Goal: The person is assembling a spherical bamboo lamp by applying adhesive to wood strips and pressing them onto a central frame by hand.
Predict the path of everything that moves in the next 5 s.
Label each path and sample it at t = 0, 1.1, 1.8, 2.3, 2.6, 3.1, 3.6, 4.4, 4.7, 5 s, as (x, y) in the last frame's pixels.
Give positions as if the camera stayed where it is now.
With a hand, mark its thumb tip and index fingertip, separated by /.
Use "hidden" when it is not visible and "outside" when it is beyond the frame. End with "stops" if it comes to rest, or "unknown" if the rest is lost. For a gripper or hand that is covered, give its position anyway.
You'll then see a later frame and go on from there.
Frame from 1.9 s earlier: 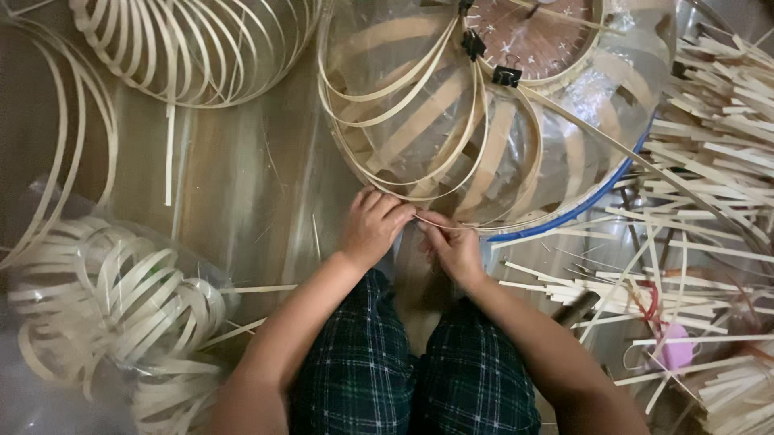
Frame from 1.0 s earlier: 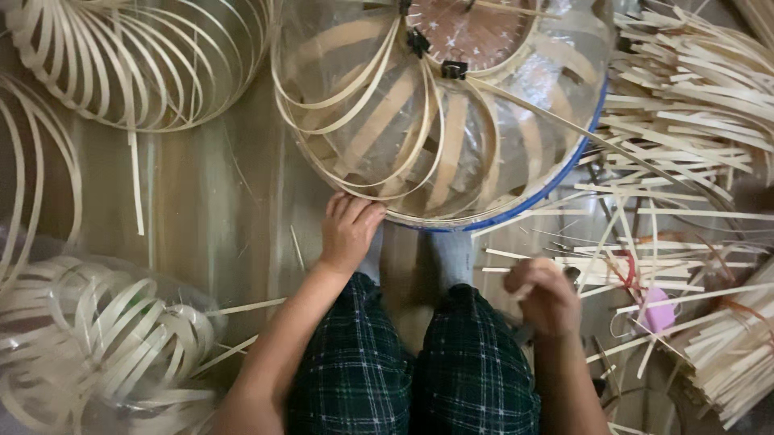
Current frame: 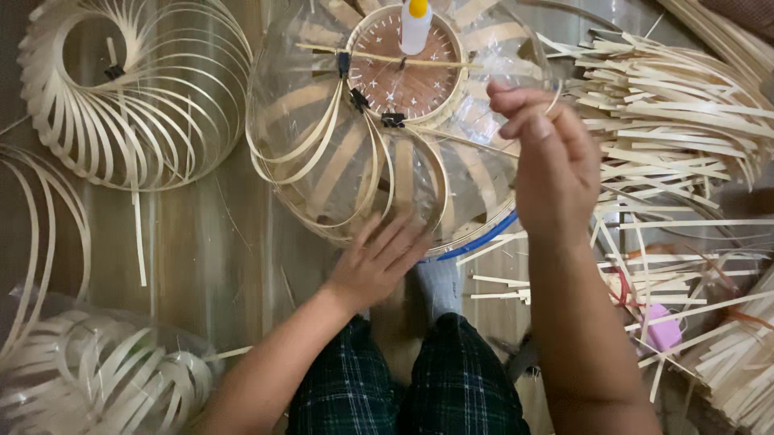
curved bamboo strip: (443, 193) hidden hidden hidden hidden (432, 168) stops
long bamboo strip: (498, 150) (543, 160) (536, 161) (507, 161) (505, 191) (479, 178) (465, 177) (452, 187) stops
left hand: (411, 257)/(429, 234) (435, 203)/(441, 158) (438, 201)/(445, 165) (440, 202)/(449, 160) (429, 211)/(440, 167) outside outside/(427, 413) (365, 284)/(369, 251) (357, 278)/(366, 241) (346, 274)/(370, 242)
right hand: (544, 114)/(516, 127) (426, 132)/(420, 109) (422, 105)/(424, 100) (536, 200)/(562, 162) (555, 324)/(558, 276) (424, 278)/(423, 264) (404, 255)/(383, 235) (411, 261)/(390, 239) (410, 259)/(391, 240) (409, 254)/(388, 238)

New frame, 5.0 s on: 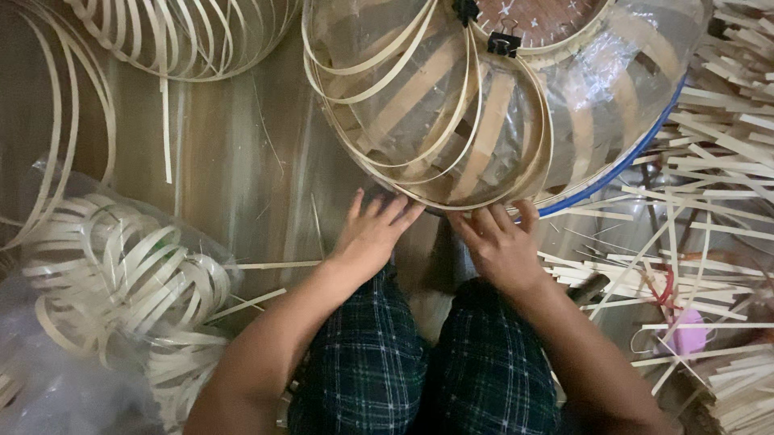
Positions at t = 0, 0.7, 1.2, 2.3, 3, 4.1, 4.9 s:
dark-handled knife: (588, 290) (588, 290) (588, 290) (570, 289) (581, 311) (528, 253) (567, 294)
long bamboo strip: (542, 167) (545, 172) (553, 167) (559, 166) (553, 162) (548, 151) (557, 158)
left hand: (387, 232)/(421, 203) (391, 226)/(420, 200) (386, 227)/(422, 202) (405, 231)/(430, 199) (399, 222)/(431, 196) (393, 224)/(429, 196) (386, 225)/(411, 194)
right hand: (469, 229)/(451, 207) (459, 222)/(449, 206) (464, 221)/(451, 204) (559, 286)/(586, 287) (546, 305)/(565, 286) (505, 259)/(525, 236) (559, 288)/(576, 288)

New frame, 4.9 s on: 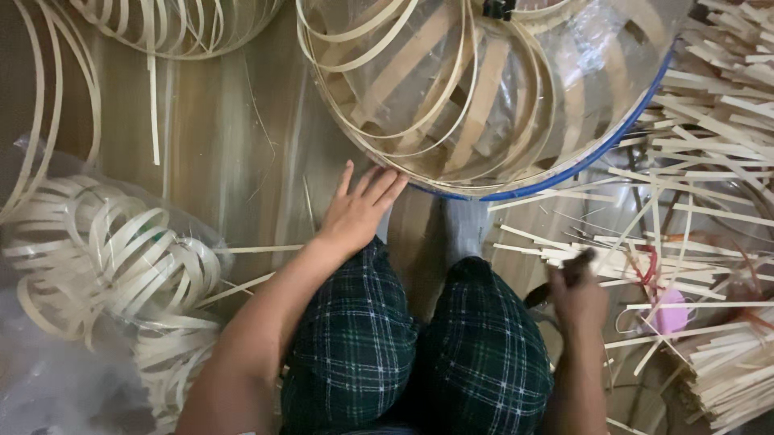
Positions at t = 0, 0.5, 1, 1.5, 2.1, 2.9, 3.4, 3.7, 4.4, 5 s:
round bamboo lamp frame on blue-rimmed mold: (490, 46) (490, 46) (486, 24) (487, 16) (479, 26) (439, 28) (471, 40) stops
dark-handled knife: (559, 278) (529, 265) (515, 276) (515, 276) (515, 276) (515, 276) (515, 276) (515, 276) hidden hidden
long bamboo strip: (548, 126) (433, 122) stops
thin flat bamboo strip: hidden hidden hidden hidden hidden (536, 238) (545, 242) (572, 235) (499, 226) (487, 214)
left hand: (379, 206)/(404, 174) (361, 194)/(366, 171) (368, 190)/(375, 173) (351, 179)/(337, 157) (380, 183)/(372, 173) (290, 169)/(301, 168) (305, 189)/(307, 180) (319, 188)/(317, 174) (480, 198)/(483, 193) (473, 192)/(475, 188)
right hand: (551, 271)/(568, 272) (528, 254)/(545, 251) (596, 150)/(588, 149) (513, 197)/(511, 191) (503, 196)/(507, 191) (547, 255)/(551, 250) (560, 255)/(561, 246) (585, 238)/(593, 230) (519, 250)/(514, 235) (494, 240)/(504, 241)

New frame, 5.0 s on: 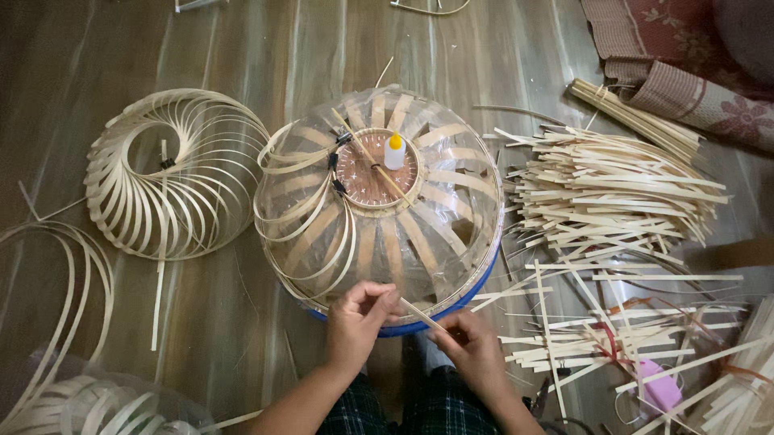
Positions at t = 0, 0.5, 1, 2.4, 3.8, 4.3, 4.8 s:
thin flat bamboo strip: (417, 313) (420, 308) (427, 271) (442, 245) (406, 227) (433, 262) (396, 243)
left hand: (392, 294)/(395, 292) (380, 285)/(382, 286) (403, 289)/(401, 263) (421, 277)/(409, 238) (417, 269)/(405, 235) (420, 268)/(405, 232) (407, 276)/(407, 270)
right hand: (434, 335)/(442, 334) (446, 338)/(434, 311) (461, 314)/(451, 283) (461, 270)/(453, 248) (414, 231)/(410, 222) (439, 256)/(438, 250) (439, 293)/(433, 282)

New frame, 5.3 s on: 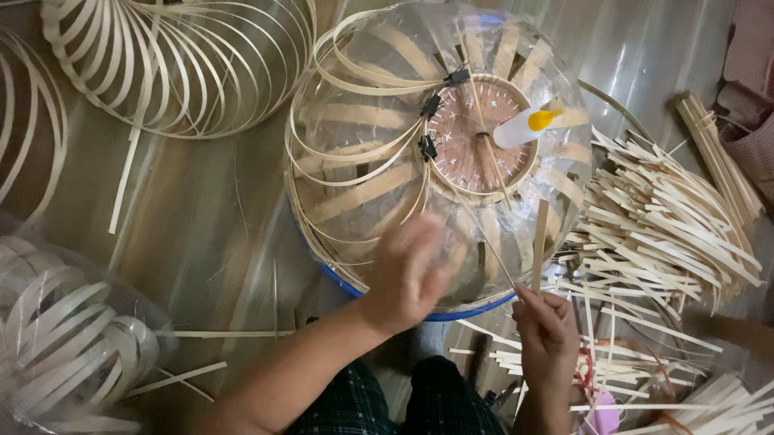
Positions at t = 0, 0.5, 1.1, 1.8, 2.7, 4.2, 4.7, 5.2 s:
white glue bottle with yellow cap: (522, 127) (522, 127) (522, 127) (522, 127) (522, 127) (565, 187) (485, 263) (478, 255)
thin flat bamboo strip: (493, 248) (494, 260) (500, 265) (501, 269) (497, 266) (503, 292) hidden hidden
thin flat bamboo strip: (539, 245) (531, 243) (531, 356) (523, 251) (507, 239) (513, 260) (560, 332) (558, 320)
left hand: (454, 263)/(455, 237) (480, 277)/(488, 223) (484, 273)/(488, 227) (480, 271)/(489, 229) (477, 272)/(488, 227) (474, 281)/(490, 241) (470, 278)/(479, 230) (473, 275)/(483, 231)
right hand: (516, 310)/(519, 292) (514, 307)/(517, 287) (557, 299)/(583, 284) (538, 272)/(542, 256) (525, 265)/(524, 246) (546, 193)/(574, 179) (469, 277)/(508, 244) (463, 266)/(502, 236)

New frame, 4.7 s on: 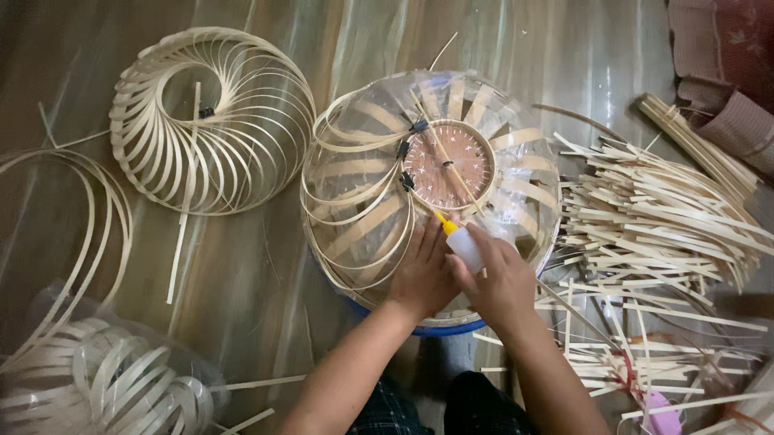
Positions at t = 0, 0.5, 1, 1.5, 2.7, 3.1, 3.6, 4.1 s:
white glue bottle with yellow cap: (462, 245) (455, 240) (467, 244) (465, 242) (491, 149) stops
thin flat bamboo strip: hidden hidden hidden hidden (488, 274) (497, 284) (517, 289) (506, 271)
thin flat bamboo strip: (550, 294) (545, 283) (553, 291) (551, 288) (505, 258) (509, 263) (526, 260) (532, 262)
left hand: (463, 269)/(458, 225) (465, 265)/(461, 225) (465, 263)/(461, 226) (465, 263)/(459, 224) (464, 273)/(463, 237) (465, 266)/(458, 232) (471, 265)/(471, 226) (473, 263)/(475, 224)
right hand: (452, 259)/(471, 223) (446, 252)/(466, 219) (456, 254)/(476, 225) (456, 251)/(475, 222) (570, 214)/(583, 190) (568, 381)/(569, 378) (528, 404)/(532, 401) (613, 280)/(610, 271)

